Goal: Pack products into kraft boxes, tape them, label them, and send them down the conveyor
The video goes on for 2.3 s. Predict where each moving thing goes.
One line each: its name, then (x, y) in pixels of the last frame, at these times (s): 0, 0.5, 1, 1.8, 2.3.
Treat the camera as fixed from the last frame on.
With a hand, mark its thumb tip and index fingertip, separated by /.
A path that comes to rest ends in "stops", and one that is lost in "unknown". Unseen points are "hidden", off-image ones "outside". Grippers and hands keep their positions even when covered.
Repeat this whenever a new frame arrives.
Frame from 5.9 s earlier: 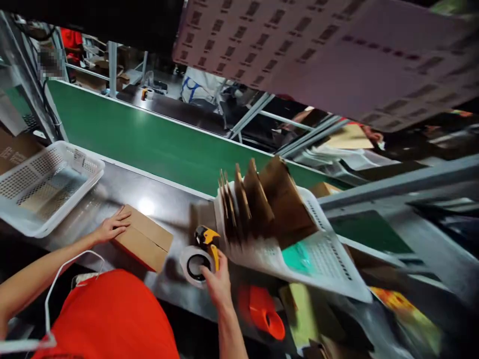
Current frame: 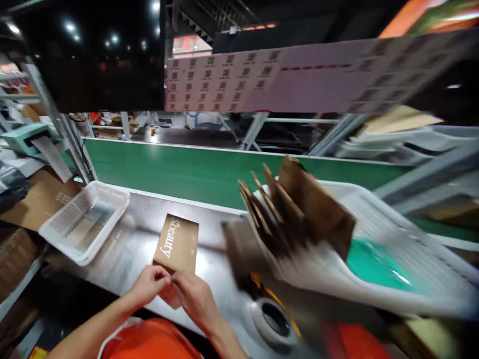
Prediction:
white shipping label: (169, 293) (167, 299) (165, 305) (158, 283) (180, 245)
left hand: (174, 279)/(169, 284) (173, 278)/(168, 282) (170, 284)/(167, 286) (159, 274)/(153, 276) (133, 276)/(130, 280)

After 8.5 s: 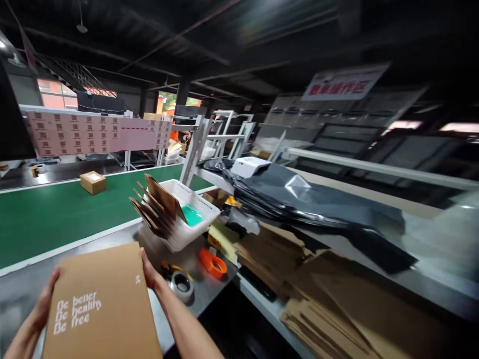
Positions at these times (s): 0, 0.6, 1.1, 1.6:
kraft box with white lettering: (101, 304) (87, 307) (110, 318) (114, 314)
yellow tape dispenser with clear tape: (179, 282) (179, 282) (175, 283) (141, 276)
left hand: (65, 266)/(77, 266) (46, 272)/(50, 261) (74, 331)/(81, 309) (82, 323)/(91, 305)
right hand: (139, 248)/(122, 262) (125, 250)/(115, 240) (173, 281)/(172, 270) (155, 283)/(141, 268)

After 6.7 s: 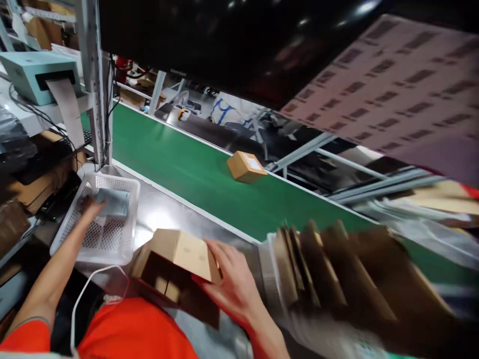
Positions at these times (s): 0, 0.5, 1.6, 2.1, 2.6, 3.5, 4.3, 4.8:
kraft box with white lettering: (178, 273) (174, 287) (180, 293) (182, 275) (183, 275) (206, 293) (197, 299) (197, 299)
yellow tape dispenser with clear tape: hidden outside outside outside outside outside (226, 310) (225, 311)
tan product box: (128, 253) (153, 283) hidden (163, 276) (179, 281) hidden hidden hidden
right hand: (195, 268)/(194, 237) (167, 301)/(160, 276) (192, 283)/(179, 251) (186, 280)/(177, 272) (179, 308)/(192, 299) outside/(288, 343) (243, 337)/(225, 303) (239, 333)/(223, 300)

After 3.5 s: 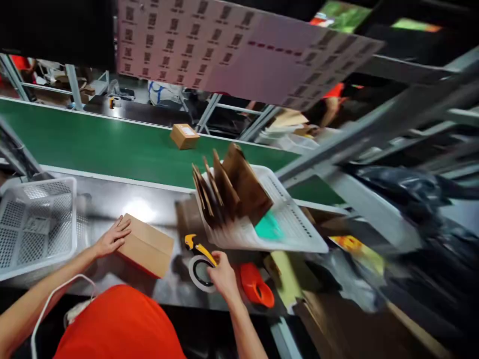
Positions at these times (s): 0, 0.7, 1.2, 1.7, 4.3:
kraft box with white lettering: (144, 246) (132, 253) (132, 253) (136, 253) (128, 232)
yellow tape dispenser with clear tape: (201, 265) (156, 250) (154, 250) (148, 248) hidden
white shipping label: (36, 225) (36, 225) (36, 225) (36, 225) (44, 236)
left hand: (124, 239)/(133, 231) (137, 233)/(145, 240) (109, 216)/(107, 222) (119, 237)/(118, 240) (63, 229)/(63, 231)
right hand: (212, 267)/(209, 251) (173, 263)/(159, 246) (169, 261)/(156, 244) (161, 258)/(150, 242) (140, 241)/(141, 237)

